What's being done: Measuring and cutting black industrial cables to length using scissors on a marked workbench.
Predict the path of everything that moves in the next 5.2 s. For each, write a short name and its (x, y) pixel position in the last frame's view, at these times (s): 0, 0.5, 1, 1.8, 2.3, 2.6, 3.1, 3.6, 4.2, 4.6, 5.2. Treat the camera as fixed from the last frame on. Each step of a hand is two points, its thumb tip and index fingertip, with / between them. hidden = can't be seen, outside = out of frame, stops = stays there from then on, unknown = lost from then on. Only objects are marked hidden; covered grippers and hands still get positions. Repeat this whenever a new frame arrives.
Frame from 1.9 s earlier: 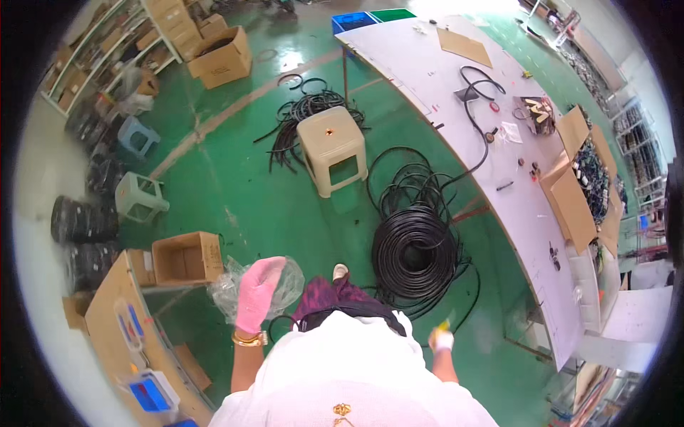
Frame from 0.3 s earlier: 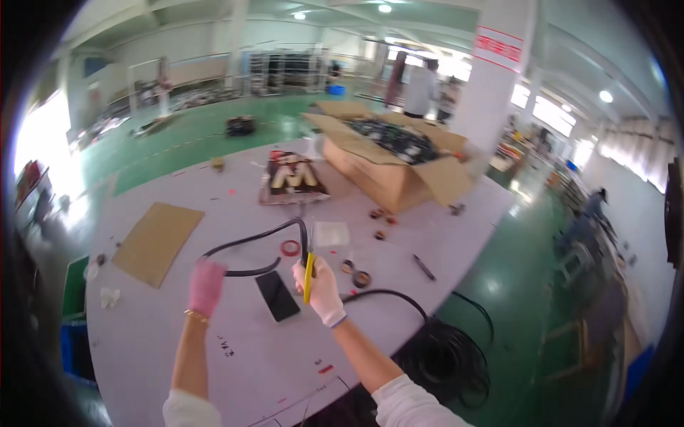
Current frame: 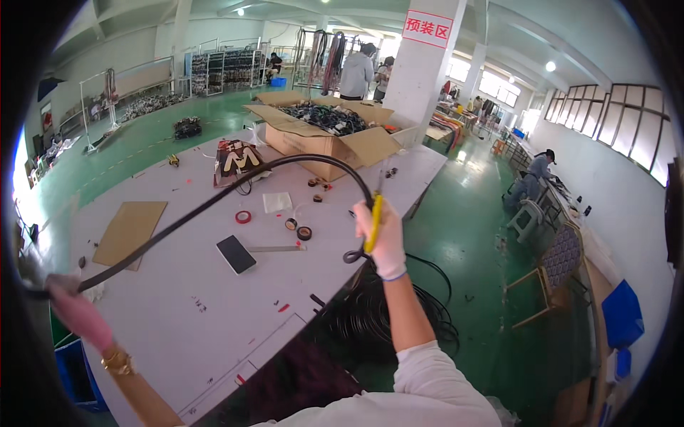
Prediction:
yellow-handled scissors: (376, 213) (444, 300) (467, 314) (263, 391) (202, 365) (195, 366) (202, 374) (196, 371) (197, 370) (202, 373) (266, 342)
long black cable: (230, 189) (274, 350) (325, 388) (198, 412) (182, 424) (185, 411) (176, 409) (172, 407) (173, 407) (178, 407) (190, 405)
right hand: (357, 206)/(361, 215) (428, 298)/(436, 294) (453, 320)/(465, 309) (257, 407)/(258, 397) (208, 377)/(210, 374) (201, 378)/(208, 377) (208, 386)/(203, 378) (203, 382)/(201, 376) (205, 381)/(203, 375) (209, 386)/(205, 378) (266, 358)/(267, 353)

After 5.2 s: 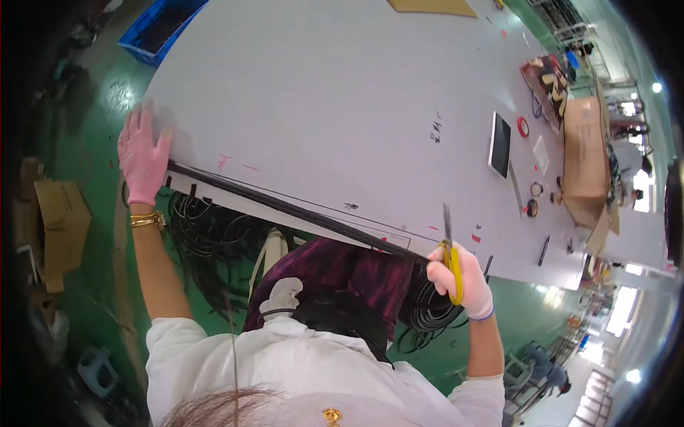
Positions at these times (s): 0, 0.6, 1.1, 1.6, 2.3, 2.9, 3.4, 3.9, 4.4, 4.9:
yellow-handled scissors: (451, 256) (419, 232) (418, 232) (418, 232) (413, 228) (408, 225) (446, 245) (392, 314) (391, 312) (387, 318)
long black cable: (299, 211) (305, 208) (303, 206) (303, 203) (271, 187) (309, 193) (325, 207) (399, 263) (424, 275) (447, 288)
left hand: (165, 128)/(148, 99) (157, 126)/(145, 99) (157, 125)/(145, 99) (157, 124)/(146, 98) (343, 219)/(353, 194) (399, 237)/(396, 220) (399, 242)/(398, 229) (399, 272)/(398, 261) (400, 280)/(398, 270) (407, 291)/(426, 279)
right hand: (429, 265)/(433, 260) (412, 240)/(429, 235) (412, 237)/(431, 234) (411, 237)/(428, 232) (415, 232)/(426, 230) (413, 230)/(423, 228) (434, 241)/(441, 241) (373, 321)/(376, 309) (371, 318)/(372, 308) (370, 316)/(372, 320)

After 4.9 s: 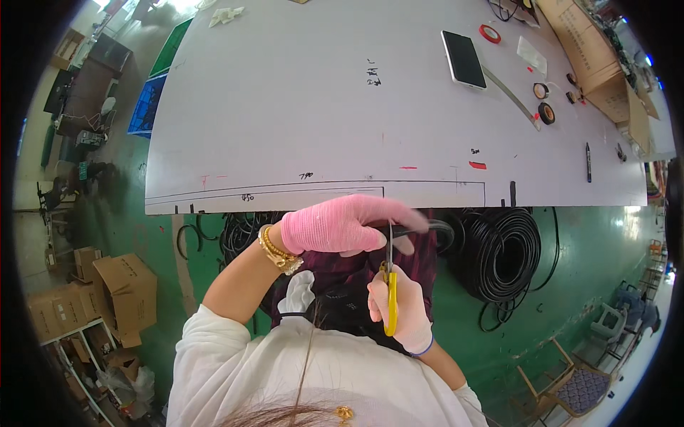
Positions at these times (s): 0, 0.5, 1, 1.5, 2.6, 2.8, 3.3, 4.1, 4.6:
yellow-handled scissors: (390, 283) (438, 248) (331, 243) (335, 194) (312, 179) (280, 186) (310, 175) (393, 219) (422, 174)
long black cable: (433, 226) (401, 238) (257, 212) (218, 188) (225, 185) (215, 188) (222, 186) (241, 213) (278, 192)
left hand: (375, 240)/(404, 223) (322, 258)/(357, 239) (244, 219)/(262, 233) (163, 189)/(153, 195) (191, 173)/(191, 186) (192, 174)/(194, 185) (187, 177)/(186, 193) (180, 187)/(164, 162) (171, 187)/(163, 161)
right hand: (366, 282)/(374, 288) (417, 248)/(437, 244) (326, 244)/(331, 237) (342, 203)/(336, 192) (305, 202)/(307, 190) (274, 206)/(282, 195) (305, 200)/(307, 184) (374, 237)/(381, 217) (404, 186)/(423, 183)

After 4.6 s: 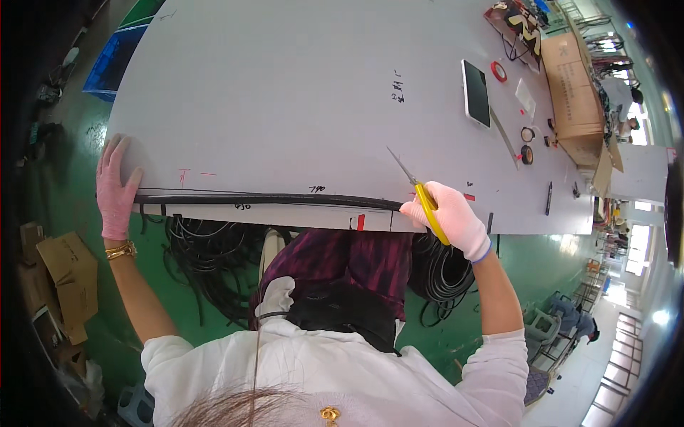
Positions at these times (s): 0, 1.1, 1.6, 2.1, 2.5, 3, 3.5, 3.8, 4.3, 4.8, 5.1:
yellow-handled scissors: (423, 200) (403, 199) (398, 196) (389, 196) (389, 195) (478, 276) (375, 301) (379, 300) stops
long black cable: (273, 199) (270, 203) (278, 190) (282, 189) (283, 188) (394, 229) (409, 249) (406, 252) stops
left hand: (130, 172)/(125, 138) (128, 170)/(124, 137) (232, 183)/(233, 156) (376, 216)/(380, 196) (377, 210)/(374, 194) (378, 233)/(373, 222) (384, 257)/(379, 252) (380, 259)/(375, 253) (382, 265)/(377, 260) (381, 264)/(376, 258) (378, 264)/(376, 254)
right hand: (405, 209)/(420, 207) (395, 212)/(418, 200) (392, 207)/(416, 197) (397, 204)/(409, 199) (397, 201)/(408, 196) (457, 277)/(448, 262) (352, 315)/(360, 290) (354, 314)/(362, 289) (354, 303)/(362, 293) stops

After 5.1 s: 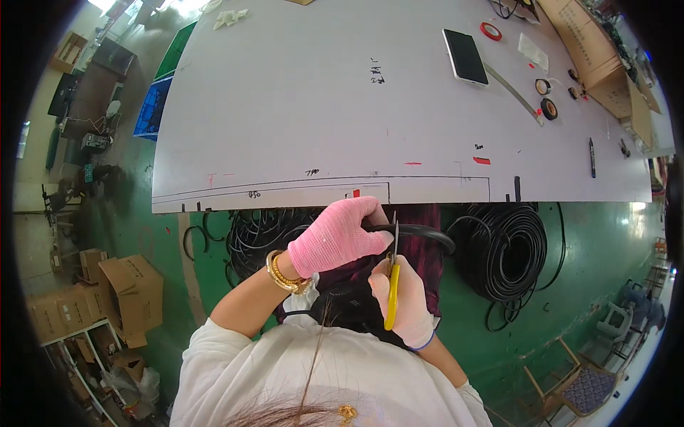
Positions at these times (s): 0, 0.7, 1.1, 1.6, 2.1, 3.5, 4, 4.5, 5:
yellow-handled scissors: (392, 275) (396, 282) (425, 263) (321, 262) (366, 247) (410, 172) (414, 158) (421, 152) (429, 166)
long black cable: (411, 230) (421, 246) (398, 266) (325, 237) (258, 217) (249, 181) (249, 177) (250, 174) (257, 177)
left hand: (378, 237)/(378, 229) (384, 250)/(413, 239) (359, 267)/(366, 255) (321, 236)/(334, 217) (174, 169)/(193, 183) (199, 170)/(197, 188) (191, 174)/(193, 188) (187, 174)/(190, 190) (196, 177)/(190, 183)
right hand: (361, 277)/(379, 278) (370, 283)/(380, 289) (410, 271)/(425, 261) (306, 263)/(320, 241) (346, 272)/(345, 263) (398, 195)/(399, 185) (401, 183)/(405, 176) (407, 176)/(409, 169) (407, 181)/(413, 174)

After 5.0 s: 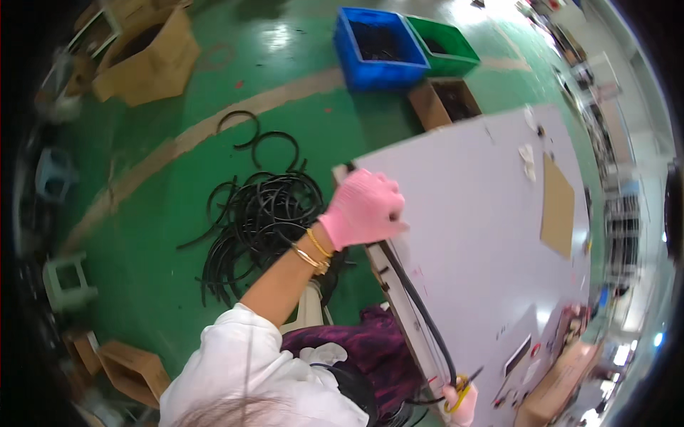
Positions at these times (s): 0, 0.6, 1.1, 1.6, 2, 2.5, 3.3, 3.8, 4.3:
yellow-handled scissors: (463, 391) (461, 386) (447, 377) (444, 375) (442, 370) (441, 367) (459, 397) (384, 419) (383, 415)
long black cable: (411, 290) (415, 323) (412, 324) (409, 325) (413, 324) (417, 320) (432, 353) (427, 403) (424, 410)
left hand: (393, 221)/(382, 214) (369, 183)/(388, 157) (370, 177)/(387, 152) (368, 175)/(385, 150) (374, 192)/(396, 170) (426, 372)/(440, 363) (428, 380)/(431, 371) (419, 400)/(418, 395) (417, 405)/(415, 399)
right hand: (448, 384)/(451, 382) (448, 390)/(450, 387) (439, 378)/(446, 382) (437, 377)/(447, 379) (437, 375)/(448, 375) (442, 372)/(445, 373) (461, 394)/(461, 391) (379, 415)/(378, 406) (376, 410)/(375, 404)

